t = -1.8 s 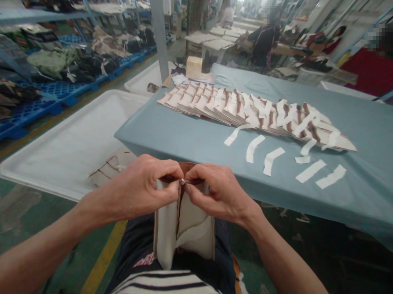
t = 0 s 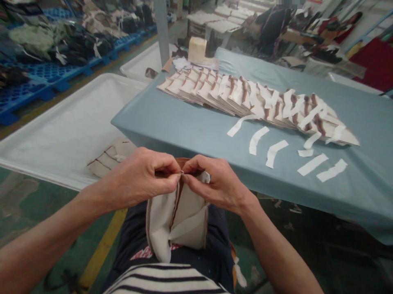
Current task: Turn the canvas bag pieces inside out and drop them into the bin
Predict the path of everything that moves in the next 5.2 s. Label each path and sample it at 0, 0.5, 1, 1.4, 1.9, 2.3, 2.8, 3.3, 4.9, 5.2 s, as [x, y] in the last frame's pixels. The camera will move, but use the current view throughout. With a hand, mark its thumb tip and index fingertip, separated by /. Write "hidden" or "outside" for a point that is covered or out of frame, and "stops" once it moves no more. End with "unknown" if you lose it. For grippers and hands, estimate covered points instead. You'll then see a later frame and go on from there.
cream canvas bag with brown lining: [178, 212] [175, 213] [175, 211] [174, 212] [174, 212] [171, 206] [171, 212] [169, 221] [146, 222] [135, 227]
left hand: [173, 177]/[174, 186] [170, 176]/[167, 186] [175, 173]/[172, 183] [168, 176]/[174, 185] [168, 176]/[166, 190] [159, 183]/[171, 183] [165, 182]/[168, 190] [172, 189]/[162, 200] [155, 185]/[153, 194] [149, 187]/[147, 195]
right hand: [185, 176]/[185, 180] [182, 174]/[180, 180] [179, 175]/[186, 178] [181, 181]/[183, 179] [180, 182]/[182, 187] [174, 183]/[181, 185] [181, 185]/[182, 190] [172, 194]/[189, 196] [180, 169]/[176, 172] [148, 189]/[167, 186]

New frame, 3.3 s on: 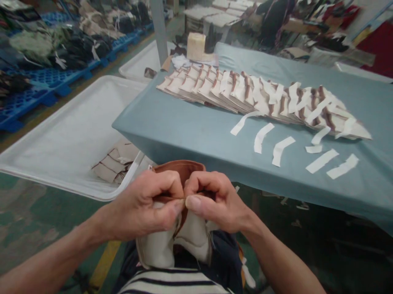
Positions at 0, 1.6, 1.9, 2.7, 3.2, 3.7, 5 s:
cream canvas bag with brown lining: [176, 233] [151, 231] [140, 240] [144, 241] [156, 236] [155, 240] [147, 255]
left hand: [177, 197]/[167, 209] [159, 194]/[158, 203] [153, 196]/[152, 204] [147, 192]/[148, 208] [147, 201]/[161, 204] [166, 204]/[149, 220] [136, 182]/[122, 206]
right hand: [177, 205]/[195, 204] [184, 173]/[180, 176] [152, 198]/[171, 194] [166, 197]/[172, 204] [169, 205]/[177, 206] [175, 205]/[179, 215] [181, 194]/[202, 203]

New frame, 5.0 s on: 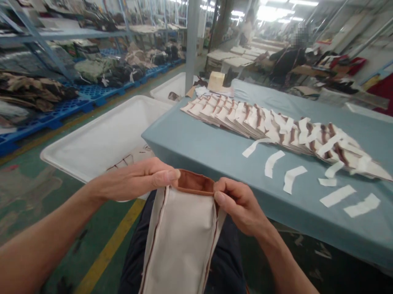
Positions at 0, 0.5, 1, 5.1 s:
cream canvas bag with brown lining: [183, 233] [178, 222] [181, 225] hidden
white fabric strip: [255, 145] [255, 145] [255, 145] [235, 149]
left hand: [187, 173]/[163, 194] [184, 190]/[180, 201] [189, 193]/[185, 204] unknown
right hand: [211, 191]/[222, 205] [201, 180]/[198, 185] [185, 196]/[201, 198] [238, 135]/[237, 142]

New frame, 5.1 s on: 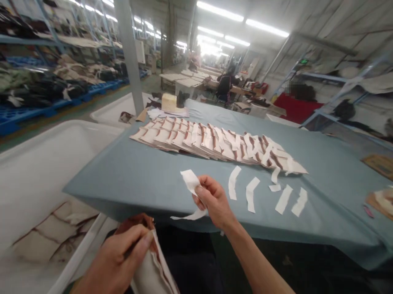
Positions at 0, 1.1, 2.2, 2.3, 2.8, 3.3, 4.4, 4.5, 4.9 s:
white fabric strip: [195, 194] outside outside outside outside outside outside stops
right hand: [193, 185]/[195, 189] outside outside outside outside outside outside outside outside

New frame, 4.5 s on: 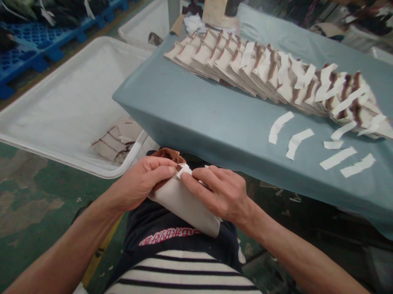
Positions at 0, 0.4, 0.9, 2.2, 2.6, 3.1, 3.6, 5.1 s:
cream canvas bag with brown lining: [182, 200] [182, 202] [182, 202] [189, 201] [189, 202] [191, 206] [187, 210] [192, 245]
white fabric strip: [184, 171] [183, 172] [185, 170] [187, 222] [186, 213] [191, 224] [189, 229] outside
left hand: [183, 174]/[180, 181] [180, 174]/[179, 182] [185, 173]/[179, 181] [182, 181]/[179, 195] [177, 182]/[180, 193] [180, 186]/[189, 189] [178, 189]/[191, 195] [176, 223]/[145, 255]
right hand: [190, 180]/[182, 178] [191, 180]/[182, 177] [190, 182]/[182, 176] [178, 188]/[204, 191] [199, 181]/[204, 190] [199, 191]/[201, 196] [197, 193]/[197, 196] [180, 240]/[193, 231]

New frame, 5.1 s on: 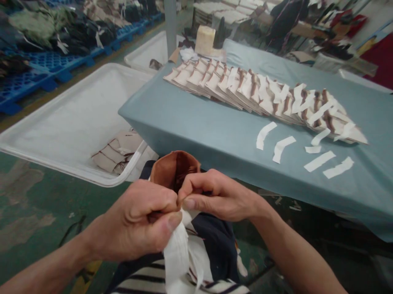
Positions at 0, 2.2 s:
left hand: [173, 206]/[148, 226] outside/[79, 86]

